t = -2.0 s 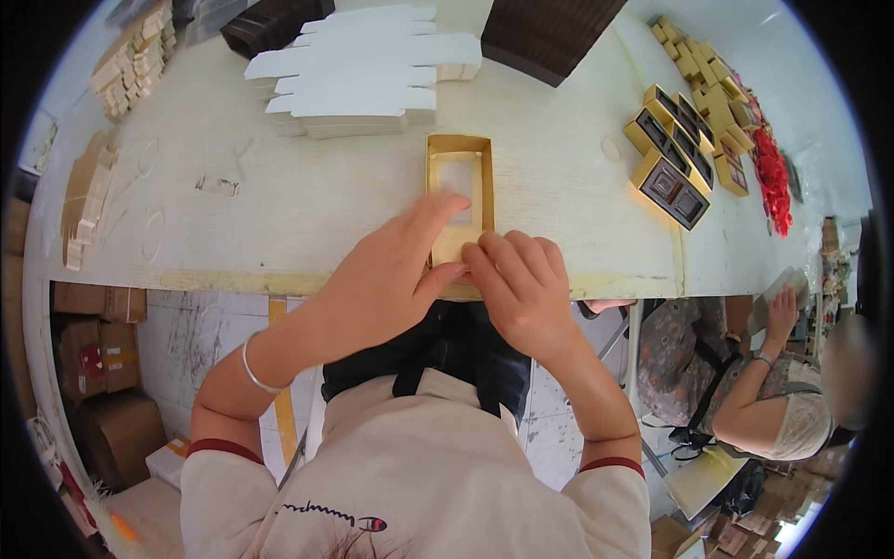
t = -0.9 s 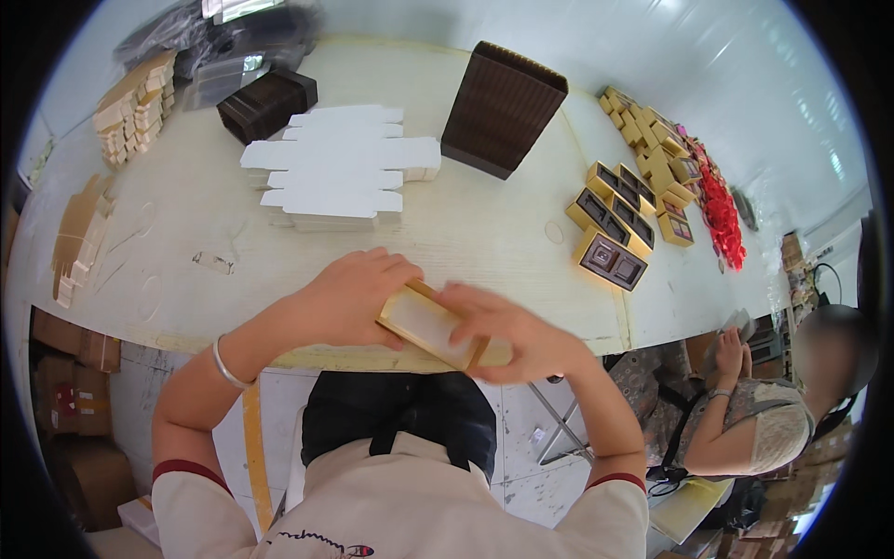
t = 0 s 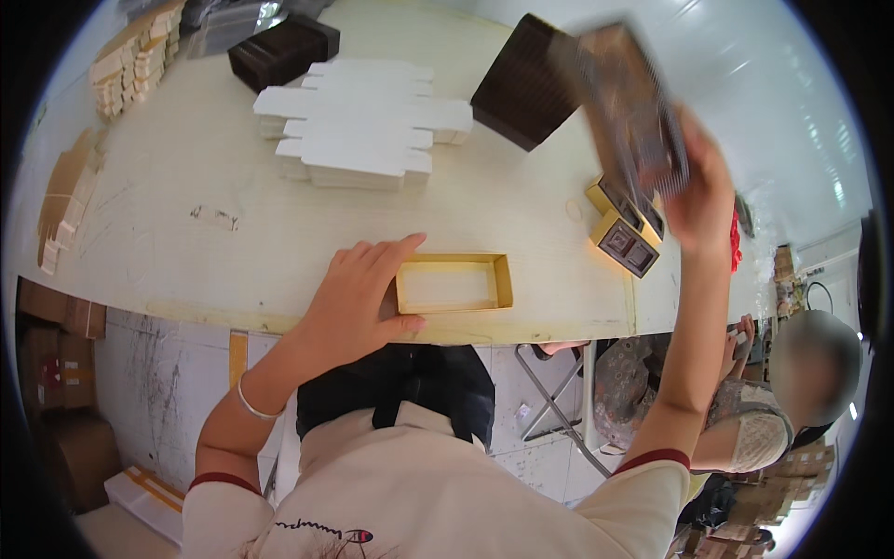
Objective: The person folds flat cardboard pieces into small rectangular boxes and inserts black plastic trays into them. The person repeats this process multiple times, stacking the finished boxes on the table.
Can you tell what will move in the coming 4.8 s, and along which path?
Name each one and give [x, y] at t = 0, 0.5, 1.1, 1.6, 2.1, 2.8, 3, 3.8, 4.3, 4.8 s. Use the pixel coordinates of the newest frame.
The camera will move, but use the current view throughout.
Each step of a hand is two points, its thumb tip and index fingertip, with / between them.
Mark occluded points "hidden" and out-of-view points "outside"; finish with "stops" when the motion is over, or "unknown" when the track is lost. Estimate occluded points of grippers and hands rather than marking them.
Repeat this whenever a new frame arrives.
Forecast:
gold cardboard box: [453, 282] [460, 295] [435, 305] [434, 289] [559, 267] [611, 217] stops
black plastic tray: [631, 112] [477, 284] [441, 298] [438, 284] [566, 262] [620, 212] stops
white and gold foldable cardboard box: [359, 116] [359, 116] [359, 116] [359, 116] [359, 116] [359, 116] [366, 112] [425, 91] [463, 275] [460, 276]
left hand: [417, 325]/[420, 237] [409, 311]/[437, 241] [381, 309]/[438, 240] [421, 328]/[454, 244] [413, 271]/[433, 214] [342, 122]/[338, 78] [336, 175]/[339, 148] [346, 128]/[362, 118] [460, 327]/[455, 312] [445, 343]/[444, 329]
right hand: [679, 126]/[647, 116] [518, 262]/[517, 231] [490, 344]/[475, 303] [454, 370]/[457, 311] [570, 310]/[577, 277] [556, 263]/[557, 236] [518, 254]/[515, 228] [514, 270]/[534, 232] [495, 345]/[505, 324] [489, 339]/[486, 321]

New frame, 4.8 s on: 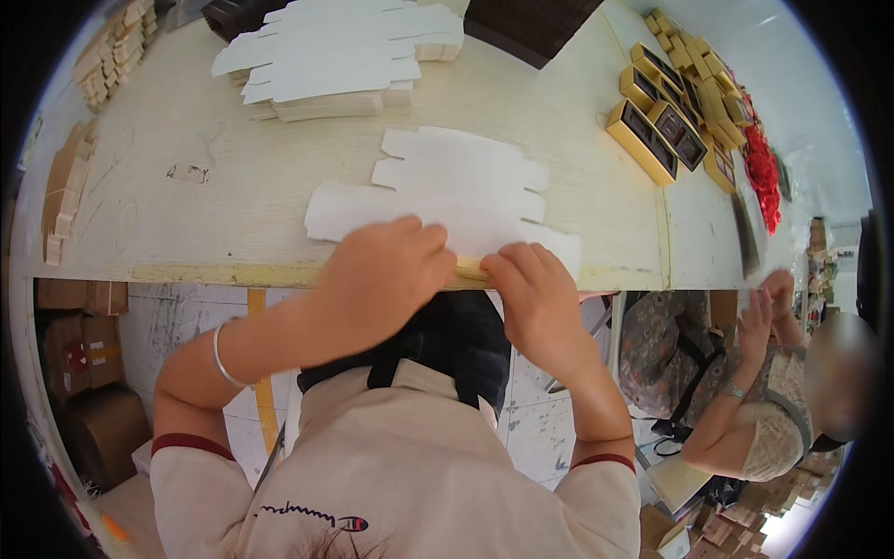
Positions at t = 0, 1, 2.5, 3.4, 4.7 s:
white and gold foldable cardboard box: [450, 207] [432, 243] [444, 228] [439, 201] [438, 213]
left hand: [437, 288]/[436, 271] [420, 203]/[428, 206] [399, 282]/[417, 263] [415, 272]/[445, 242] [400, 299]/[420, 262]
right hand: [493, 284]/[487, 262] [460, 265]/[468, 244] [446, 293]/[462, 276] [454, 269]/[467, 241] [501, 306]/[489, 261]

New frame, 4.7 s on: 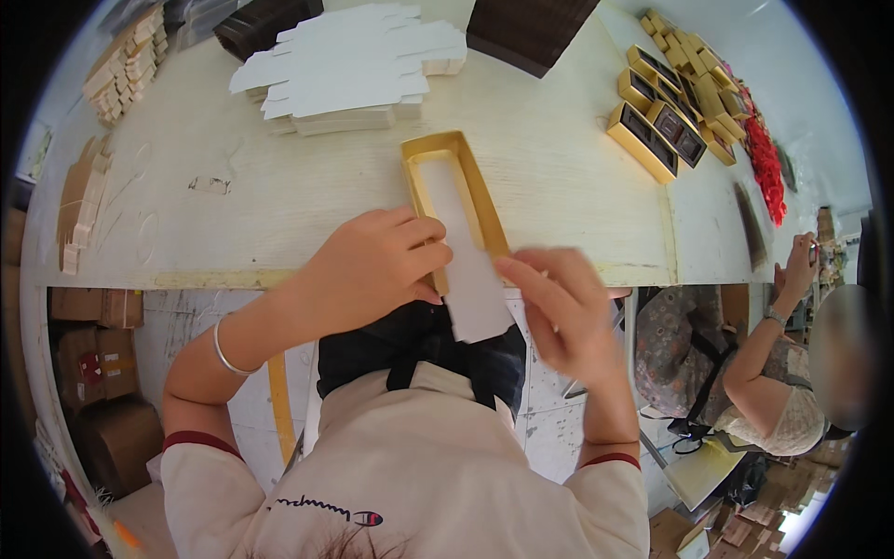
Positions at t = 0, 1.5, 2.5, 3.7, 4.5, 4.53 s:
white and gold foldable cardboard box: [455, 217] [456, 203] [450, 211] [457, 235] [440, 231] [440, 231]
black plastic tray: hidden hidden outside [472, 223] [450, 225] [450, 224]
left hand: [420, 299]/[439, 264] [450, 249]/[453, 224] [441, 267]/[464, 165] [414, 260]/[451, 174] [411, 267]/[458, 166] [411, 267]/[458, 166]
right hand: [516, 303]/[503, 259] [474, 254]/[474, 235] outside [521, 277]/[514, 226] [491, 295]/[482, 241] [488, 295]/[480, 239]

